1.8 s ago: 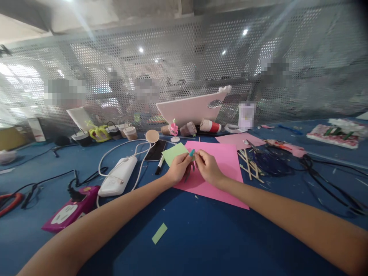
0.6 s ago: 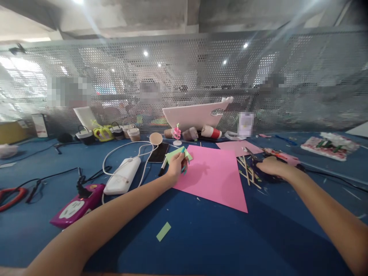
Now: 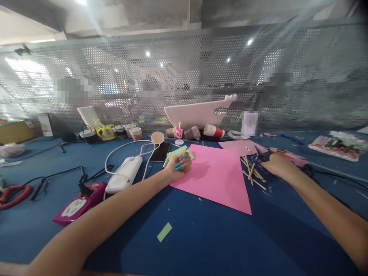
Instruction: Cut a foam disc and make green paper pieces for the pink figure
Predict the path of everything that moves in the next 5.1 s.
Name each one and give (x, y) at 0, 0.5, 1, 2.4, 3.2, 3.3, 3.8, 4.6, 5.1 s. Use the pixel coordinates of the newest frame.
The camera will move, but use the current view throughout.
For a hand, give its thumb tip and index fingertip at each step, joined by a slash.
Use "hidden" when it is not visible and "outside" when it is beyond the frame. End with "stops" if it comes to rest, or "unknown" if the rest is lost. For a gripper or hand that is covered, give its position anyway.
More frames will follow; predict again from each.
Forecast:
large blue-handled scissors: (263, 159) (227, 155) (219, 164) (214, 168) (217, 169) (223, 166) (224, 161) (221, 165) (217, 168)
small green paper piece: (187, 154) (189, 151) (191, 147) (196, 145) (196, 152) (197, 155) (193, 155) (197, 154) (197, 156)
left hand: (187, 152)/(183, 158) (188, 147)/(190, 156) (188, 143)/(192, 155) (196, 145)/(200, 160) (196, 148)/(199, 161) (196, 151)/(198, 162) (196, 157)/(187, 162) (196, 151)/(198, 162) (198, 152)/(200, 161)
right hand: (259, 162)/(263, 166) (225, 160)/(229, 158) (211, 172)/(216, 165) (209, 175)/(216, 177) (212, 173)/(217, 177) (216, 169)/(220, 175) (221, 166)/(225, 170) (217, 170)/(222, 169) (214, 173)/(220, 171)

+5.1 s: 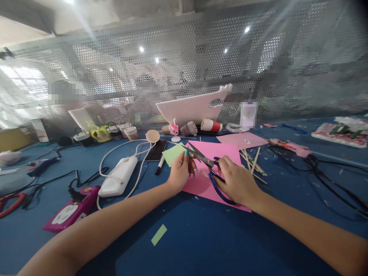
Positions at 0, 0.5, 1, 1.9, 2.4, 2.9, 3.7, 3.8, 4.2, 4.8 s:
large blue-handled scissors: (212, 166) (212, 166) (212, 165) (219, 159) (222, 157) (232, 156) (219, 167) stops
small green paper piece: (191, 154) (192, 154) (191, 154) (194, 153) (197, 155) (196, 154) (204, 170) (205, 173) (208, 169) (209, 170)
left hand: (191, 149)/(194, 158) (192, 151)/(195, 159) (190, 150)/(195, 158) (193, 152)/(193, 161) (199, 156)/(198, 161) (200, 156)/(199, 163) (204, 172)/(200, 178) (205, 175)/(201, 181) (200, 160)/(203, 173) (209, 165)/(203, 175)
right hand: (210, 171)/(216, 168) (210, 171)/(216, 168) (210, 172)/(216, 169) (217, 163)/(222, 165) (219, 163)/(222, 158) (228, 157)/(237, 163) (208, 176)/(210, 171) (205, 176)/(209, 174) (206, 172)/(211, 173) (207, 171)/(213, 174)

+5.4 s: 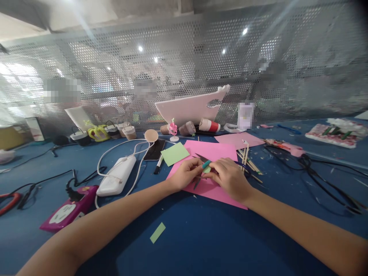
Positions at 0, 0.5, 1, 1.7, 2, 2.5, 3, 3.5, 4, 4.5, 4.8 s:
small green paper piece: (207, 169) (207, 171) (205, 166) (196, 163) (198, 165) (200, 162) (199, 166) (197, 162) (196, 164) (196, 162) (196, 161)
left hand: (208, 165)/(201, 173) (208, 168)/(201, 174) (206, 165)/(198, 171) (196, 160)/(189, 168) (198, 161)/(191, 169) (195, 162)/(193, 167) (195, 167)/(194, 171) (192, 163)/(191, 169) (195, 160)/(192, 169) (197, 153)/(194, 163) (195, 151)/(193, 162)
right hand: (204, 171)/(210, 173) (205, 171)/(211, 174) (202, 172)/(206, 164) (194, 166)/(198, 160) (193, 168)/(199, 164) (197, 167)/(201, 167) (196, 170)/(202, 170) (199, 157)/(197, 169) (197, 157)/(198, 168) (198, 159)/(202, 166) (199, 156)/(204, 166)

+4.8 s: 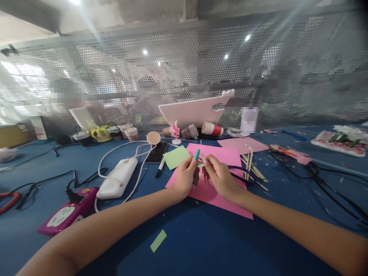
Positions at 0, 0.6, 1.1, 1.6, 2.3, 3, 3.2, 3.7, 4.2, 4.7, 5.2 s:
left hand: (200, 155)/(197, 166) (200, 159)/(196, 168) (198, 159)/(196, 168) (198, 161)/(194, 171) (198, 161)/(195, 171) (198, 161)/(196, 172) (198, 161)/(196, 172) (198, 161)/(196, 171) (196, 162)/(195, 172) stops

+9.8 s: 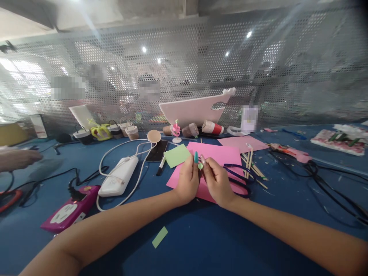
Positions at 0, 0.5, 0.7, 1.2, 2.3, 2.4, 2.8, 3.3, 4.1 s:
small green paper piece: (200, 166) (200, 162) (202, 164) (201, 165) (200, 163) (199, 163) (198, 160) (196, 158) (200, 162)
left hand: (197, 161)/(199, 168) (196, 163)/(194, 171) (195, 163)/(197, 170) (198, 161)/(196, 171) (201, 166)/(198, 163) (200, 165)/(197, 162) (197, 161)/(194, 161) (194, 158)/(191, 162) (199, 163)/(197, 163)
right hand: (202, 162)/(204, 173) (203, 164)/(204, 173) (205, 162)/(207, 173) (203, 162)/(205, 174) (211, 155)/(205, 167) (211, 155)/(205, 167) (208, 155)/(204, 169) (206, 151)/(203, 164) (203, 154)/(204, 163)

